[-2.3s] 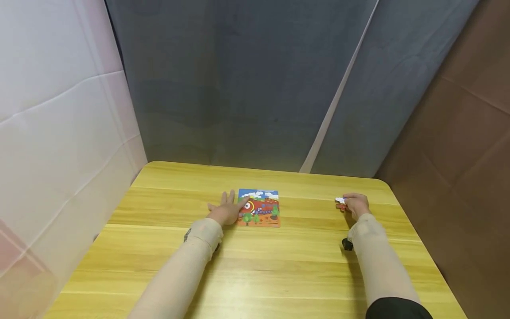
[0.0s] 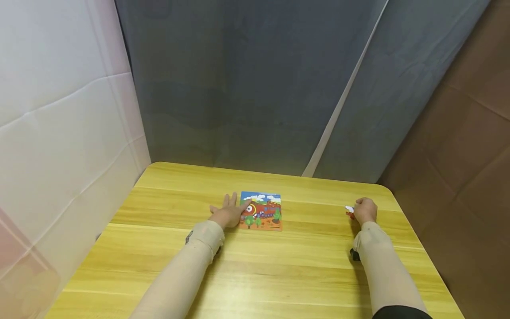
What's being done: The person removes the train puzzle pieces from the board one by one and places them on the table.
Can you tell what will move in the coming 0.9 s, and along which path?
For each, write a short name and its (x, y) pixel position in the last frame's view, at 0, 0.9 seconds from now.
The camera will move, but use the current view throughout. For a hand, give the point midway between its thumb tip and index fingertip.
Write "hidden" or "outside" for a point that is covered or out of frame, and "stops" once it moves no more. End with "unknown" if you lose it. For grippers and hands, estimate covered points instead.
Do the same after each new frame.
right hand: (344, 203) (330, 192)

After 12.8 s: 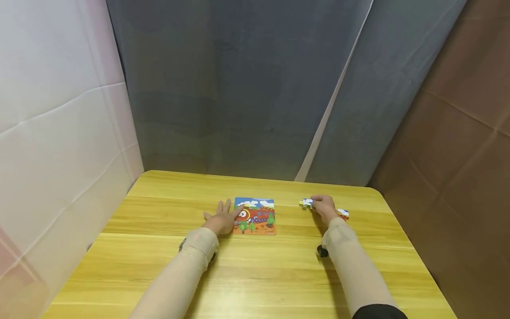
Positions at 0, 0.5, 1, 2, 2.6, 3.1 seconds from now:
blue, white and green puzzle piece: (307, 203) (316, 206) (320, 207) (318, 206) hidden hidden
right hand: (301, 200) (308, 203) (312, 204) (309, 203) (304, 193) (298, 192)

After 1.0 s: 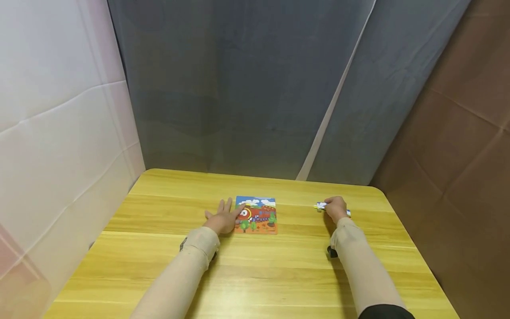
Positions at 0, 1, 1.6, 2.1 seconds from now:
right hand: (314, 204) (311, 202) (305, 192) (299, 191)

